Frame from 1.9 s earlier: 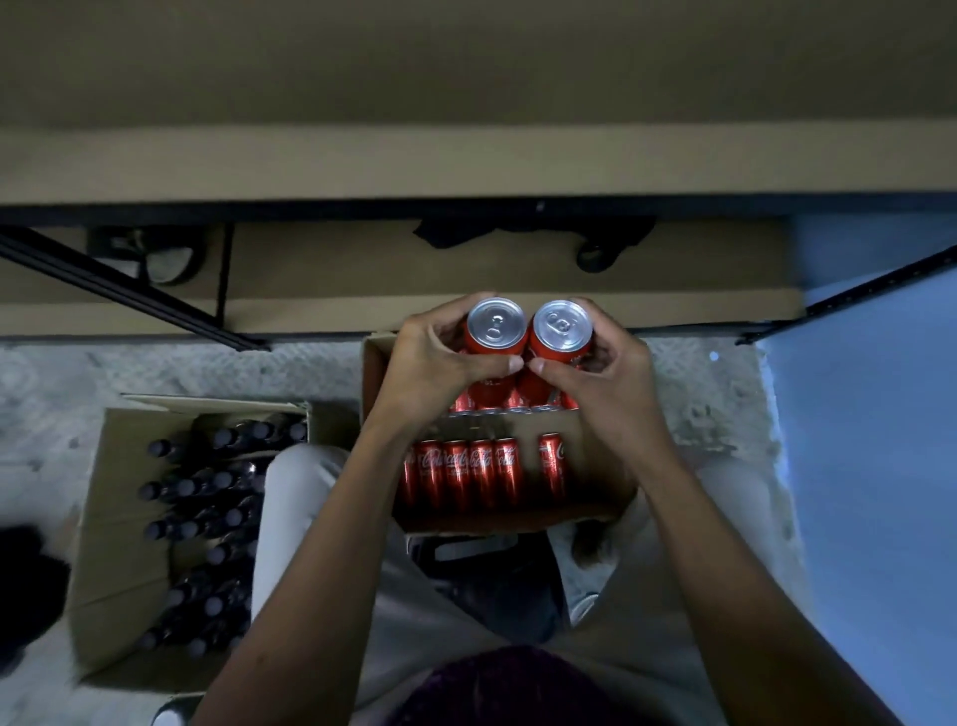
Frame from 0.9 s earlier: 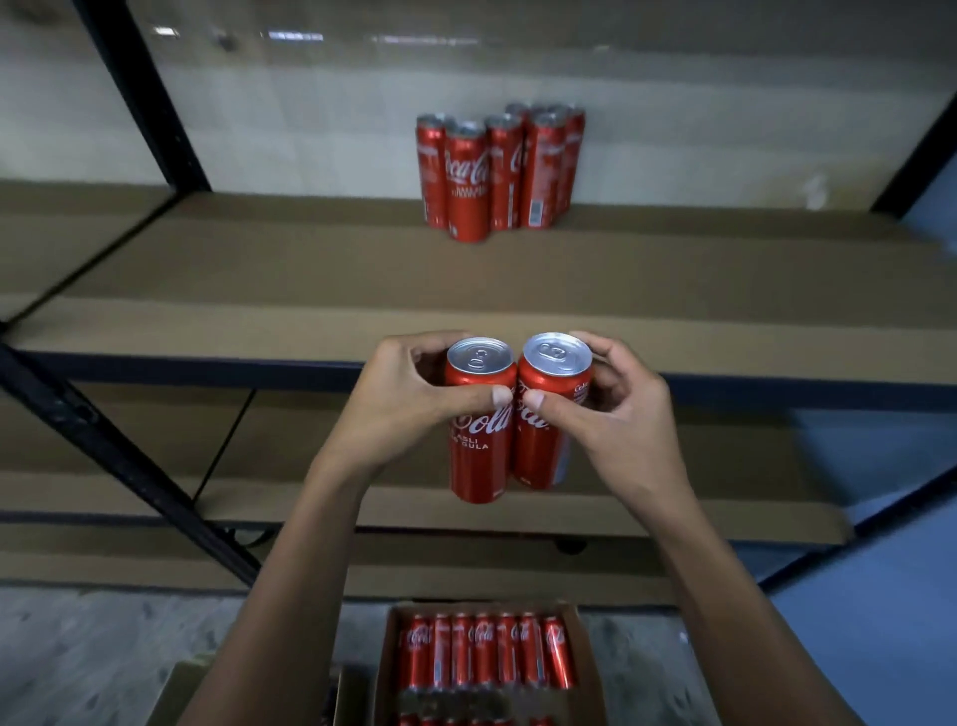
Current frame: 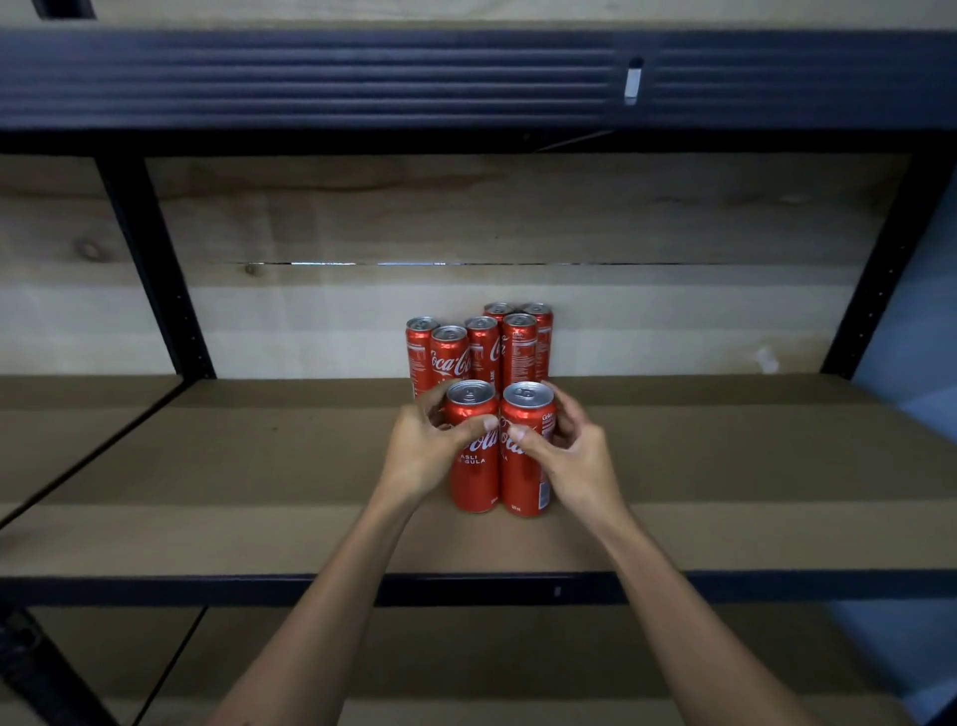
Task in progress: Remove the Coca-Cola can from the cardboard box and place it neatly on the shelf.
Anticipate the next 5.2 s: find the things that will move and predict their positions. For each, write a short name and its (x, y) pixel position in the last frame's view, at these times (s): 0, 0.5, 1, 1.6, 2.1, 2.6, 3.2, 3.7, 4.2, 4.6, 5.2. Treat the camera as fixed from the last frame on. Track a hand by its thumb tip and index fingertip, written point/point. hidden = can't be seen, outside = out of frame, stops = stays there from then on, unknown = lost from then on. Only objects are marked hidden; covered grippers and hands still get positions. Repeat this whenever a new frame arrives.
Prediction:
red Coca-Cola can: (473, 448) (476, 419) (482, 381) stops
red Coca-Cola can: (526, 449) (525, 421) (523, 381) (526, 377) stops
left hand: (497, 422)/(480, 385) (490, 438)/(470, 412) (505, 397)/(472, 395) (483, 435)/(479, 427) (491, 500)/(488, 490) (480, 666)/(485, 582) outside outside outside outside outside
right hand: (509, 434)/(533, 386) (514, 460)/(528, 427) (513, 418)/(544, 405) (533, 429)/(542, 417) (537, 505)/(534, 496) (569, 656)/(561, 608) outside outside outside outside outside

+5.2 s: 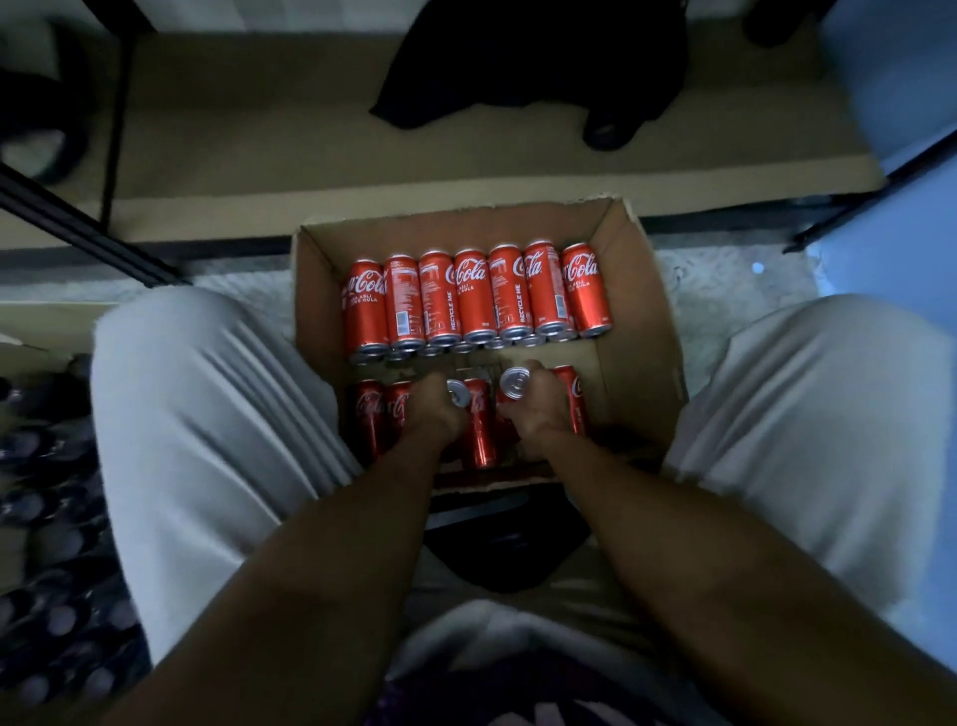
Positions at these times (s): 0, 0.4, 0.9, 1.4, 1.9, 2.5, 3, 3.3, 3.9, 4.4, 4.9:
red Coca-Cola can: (446, 401) (446, 342) (460, 259) outside hidden hidden hidden hidden hidden hidden hidden
red Coca-Cola can: (514, 395) (539, 345) (566, 232) outside hidden hidden hidden hidden hidden hidden hidden
left hand: (461, 406)/(452, 394) (481, 353)/(451, 309) (493, 245)/(444, 161) outside unknown
right hand: (497, 408)/(514, 379) (503, 347)/(545, 300) (543, 211)/(612, 133) outside unknown

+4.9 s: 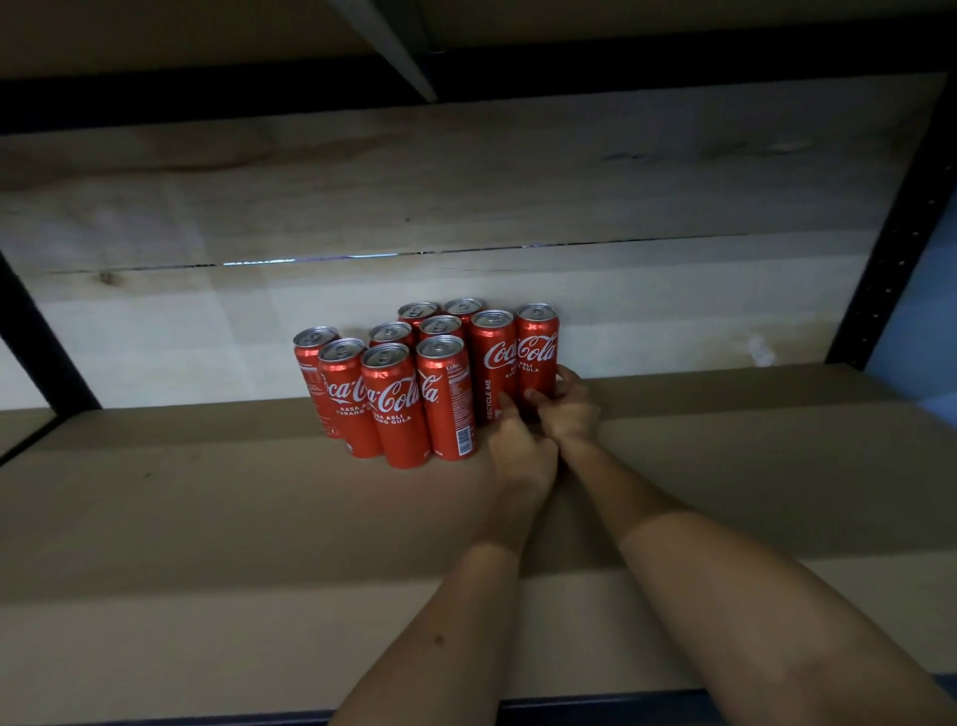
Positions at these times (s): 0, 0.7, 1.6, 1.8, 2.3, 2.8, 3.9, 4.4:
left hand: (541, 435)/(497, 389) (520, 462)/(510, 413) outside/(475, 686) outside outside outside outside outside
right hand: (525, 392)/(542, 371) (584, 451)/(566, 422) outside/(559, 654) outside outside outside outside outside

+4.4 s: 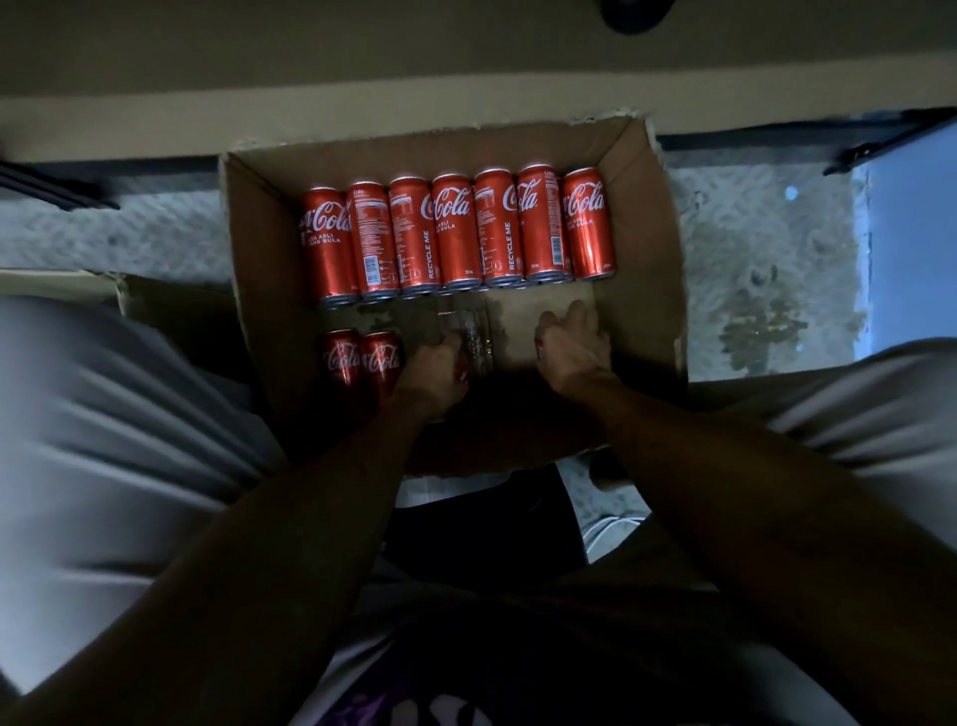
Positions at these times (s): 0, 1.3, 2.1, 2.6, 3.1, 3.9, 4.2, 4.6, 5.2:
red Coca-Cola can: (452, 371) (436, 354) hidden hidden hidden hidden hidden hidden hidden
red Coca-Cola can: (558, 359) (527, 344) hidden hidden hidden hidden hidden hidden hidden
left hand: (463, 385)/(457, 337) (462, 397)/(439, 343) unknown
right hand: (546, 352)/(549, 325) (512, 377)/(526, 309) unknown

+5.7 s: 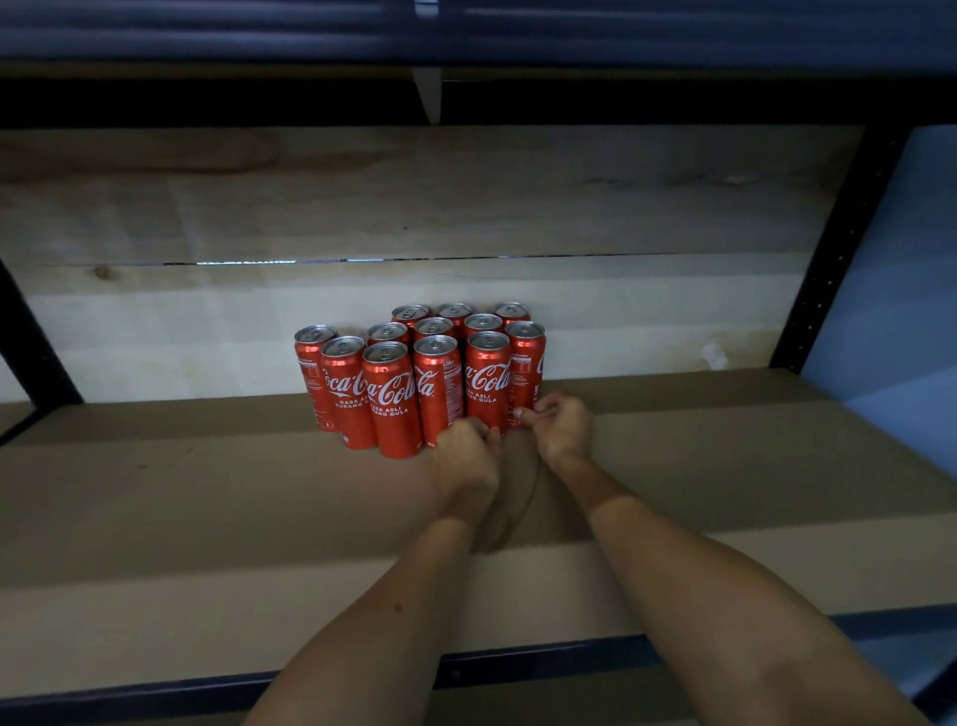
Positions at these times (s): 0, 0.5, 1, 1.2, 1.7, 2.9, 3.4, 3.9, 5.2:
left hand: (493, 427)/(491, 434) (472, 476)/(482, 463) (464, 667)/(447, 597) outside/(437, 677) outside outside outside outside outside
right hand: (514, 416)/(533, 417) (535, 476)/(525, 466) (523, 648)/(519, 598) outside/(520, 653) outside outside outside outside outside

